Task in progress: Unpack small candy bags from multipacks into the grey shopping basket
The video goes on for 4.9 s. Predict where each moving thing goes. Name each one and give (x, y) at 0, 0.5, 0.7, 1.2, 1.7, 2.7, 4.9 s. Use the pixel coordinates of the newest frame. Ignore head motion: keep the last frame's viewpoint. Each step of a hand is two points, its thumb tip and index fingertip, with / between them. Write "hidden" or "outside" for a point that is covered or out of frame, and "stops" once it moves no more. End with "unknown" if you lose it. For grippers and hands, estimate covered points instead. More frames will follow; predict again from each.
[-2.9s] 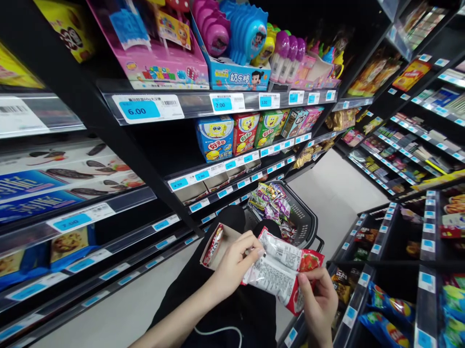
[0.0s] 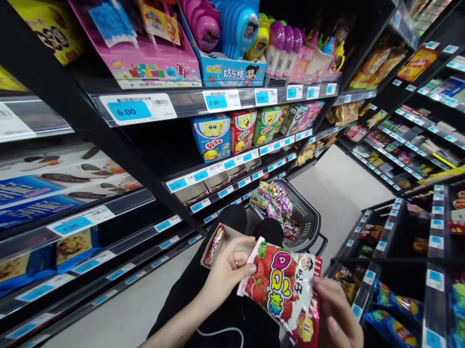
red strawberry candy bag: (282, 287) (278, 276) (283, 283) (298, 228) (289, 230) hidden hidden
red strawberry candy bag: (214, 246) (214, 246) (214, 246) (217, 232) (235, 239) (275, 261) (256, 281)
left hand: (258, 264)/(257, 246) (262, 261)/(258, 270) (261, 267)/(251, 281) (217, 244)/(221, 232) (225, 248)/(228, 254) (259, 265)/(263, 248) (265, 255)/(263, 261)
right hand: (327, 311)/(317, 284) (301, 281)/(298, 278) (306, 287)/(303, 286) (308, 232)/(309, 232) (289, 239)/(285, 247) (291, 275)/(297, 246) unknown

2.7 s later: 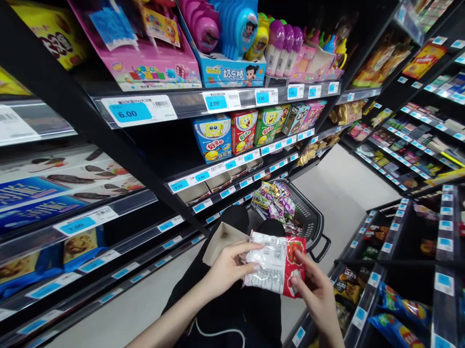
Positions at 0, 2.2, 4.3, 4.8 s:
red strawberry candy bag: (275, 264) (251, 287) (258, 338) (247, 335)
left hand: (260, 267)/(264, 249) (266, 257)/(264, 263) (255, 266)/(245, 252) (246, 268)/(247, 268)

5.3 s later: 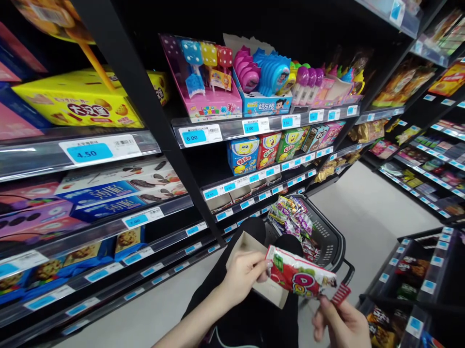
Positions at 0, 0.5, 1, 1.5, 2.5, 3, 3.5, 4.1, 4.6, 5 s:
red strawberry candy bag: (304, 276) (300, 273) (297, 279) (295, 286) (299, 278) (297, 288) (288, 297) (331, 279) (311, 255) hidden
pink strawberry candy display box: (256, 267) (256, 267) (256, 267) (256, 267) (256, 267) (256, 267) (256, 267) (259, 266) (255, 242) (241, 205)
left hand: (270, 260)/(264, 280) (270, 255)/(269, 271) (272, 261)/(270, 260) (267, 260)/(263, 245) (277, 261)/(267, 267) (260, 267)/(273, 271) (261, 271)/(276, 269) (251, 242)/(248, 243) (229, 242)/(234, 236) (236, 226)/(227, 211)
right hand: (319, 291)/(313, 306) (320, 293)/(309, 290) (315, 296)/(320, 279) (330, 328)/(317, 306) (314, 293)/(314, 296) unknown

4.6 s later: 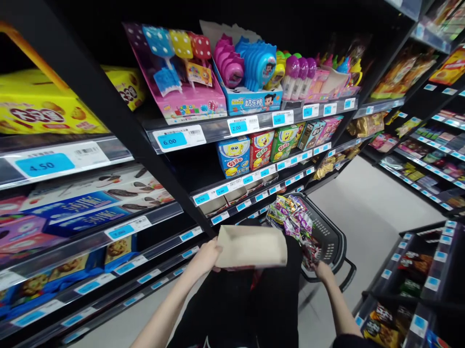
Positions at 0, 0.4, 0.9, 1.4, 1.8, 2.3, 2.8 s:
pink strawberry candy display box: (251, 247) (236, 209) (272, 235) (255, 223) (252, 214) (231, 203) hidden
left hand: (222, 249)/(228, 242) (230, 232)/(221, 216) (253, 258)/(261, 251) (259, 251)/(264, 251) (245, 259)/(252, 258) (233, 249)/(247, 253) (232, 247)/(247, 251)
right hand: (310, 261)/(312, 260) (298, 291)/(296, 295) (292, 283)/(304, 266) (261, 238)/(277, 221) (251, 232)/(260, 219) (226, 196)/(233, 188) (230, 195)/(232, 189)

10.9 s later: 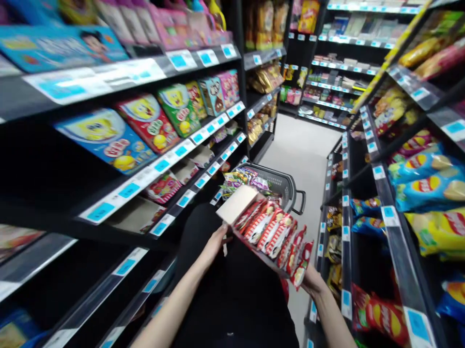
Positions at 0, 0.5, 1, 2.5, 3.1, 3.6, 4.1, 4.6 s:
display box full of red candy bags: (265, 235) (187, 267) (180, 248) (160, 206) stops
red and white fruit candy bag: hidden hidden (242, 241) (237, 214) (236, 223) (241, 222) (242, 202) (239, 209)
right hand: (288, 262)/(284, 251) (241, 246)/(240, 246) (247, 239)/(242, 243) (248, 216)/(243, 209) (253, 212)/(255, 223) (261, 208)/(258, 221) (269, 203)/(260, 202) (261, 200)/(254, 205)

